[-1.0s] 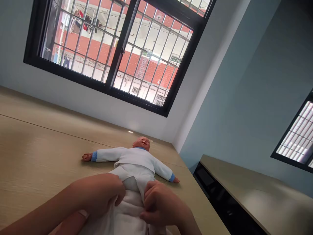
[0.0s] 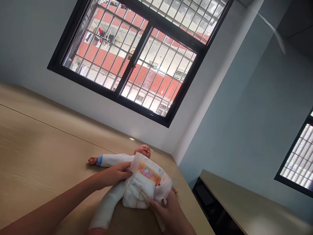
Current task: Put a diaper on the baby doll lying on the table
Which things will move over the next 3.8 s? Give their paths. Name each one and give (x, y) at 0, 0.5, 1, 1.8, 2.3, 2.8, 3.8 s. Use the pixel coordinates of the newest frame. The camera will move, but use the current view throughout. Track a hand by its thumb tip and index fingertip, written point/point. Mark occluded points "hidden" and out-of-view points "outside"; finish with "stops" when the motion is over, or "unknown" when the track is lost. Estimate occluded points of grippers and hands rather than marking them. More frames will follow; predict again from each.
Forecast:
white disposable diaper: (144, 185) (139, 184) (137, 197) (134, 204) (133, 207) (134, 206) (134, 210)
right hand: (152, 201)/(152, 186) (151, 174)/(149, 173) unknown

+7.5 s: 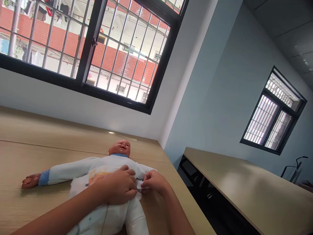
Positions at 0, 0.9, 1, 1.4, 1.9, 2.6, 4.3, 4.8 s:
white disposable diaper: (103, 210) (102, 207) (103, 208) (103, 206) (102, 209) (105, 197) stops
left hand: (134, 190)/(128, 199) (131, 196)/(131, 201) (132, 196)/(132, 202) (119, 186)/(128, 191) (116, 198)/(127, 200) (103, 166)/(108, 168) (75, 190)/(82, 187) (87, 188)/(85, 190)
right hand: (141, 187)/(146, 183) (133, 182)/(138, 180) (131, 181)/(134, 179) (130, 178)/(131, 181) (125, 179)/(131, 179) (122, 181)/(123, 181) (86, 169)/(90, 171) (92, 167)/(93, 168)

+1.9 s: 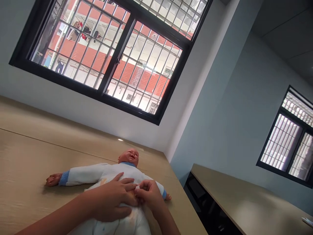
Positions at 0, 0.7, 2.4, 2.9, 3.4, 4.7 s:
white disposable diaper: (112, 221) (115, 208) (118, 205) (117, 207) (127, 202) (124, 208)
left hand: (127, 211)/(136, 215) (117, 175)/(120, 177) (88, 195)/(93, 193) (99, 195)/(97, 196) (115, 196)/(122, 185) (92, 198)/(88, 198)
right hand: (135, 191)/(140, 191) (132, 193)/(132, 193) (103, 176)/(105, 178) (109, 174)/(107, 175) (125, 169)/(122, 168) (124, 173)/(121, 169)

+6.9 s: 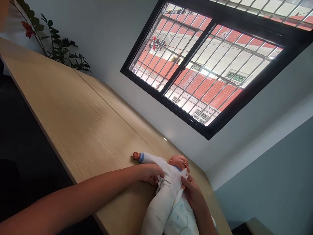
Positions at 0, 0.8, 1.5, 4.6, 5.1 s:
white disposable diaper: (179, 212) (178, 212) (179, 211) (177, 207) (175, 202)
left hand: (165, 177)/(163, 176) (159, 184)/(165, 172) unknown
right hand: (181, 176)/(178, 173) (182, 177)/(178, 172) (183, 176)/(180, 172) (173, 173)/(172, 174) (163, 174)/(166, 174)

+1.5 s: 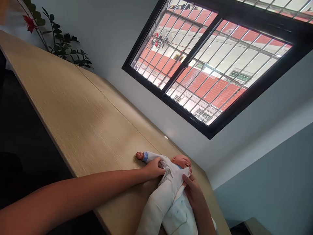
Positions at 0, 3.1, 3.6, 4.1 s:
white disposable diaper: (178, 209) (176, 204) (174, 200) (176, 205)
right hand: (183, 174)/(180, 170) (174, 171)/(172, 172) (163, 172)/(167, 172) (169, 179)/(172, 178)

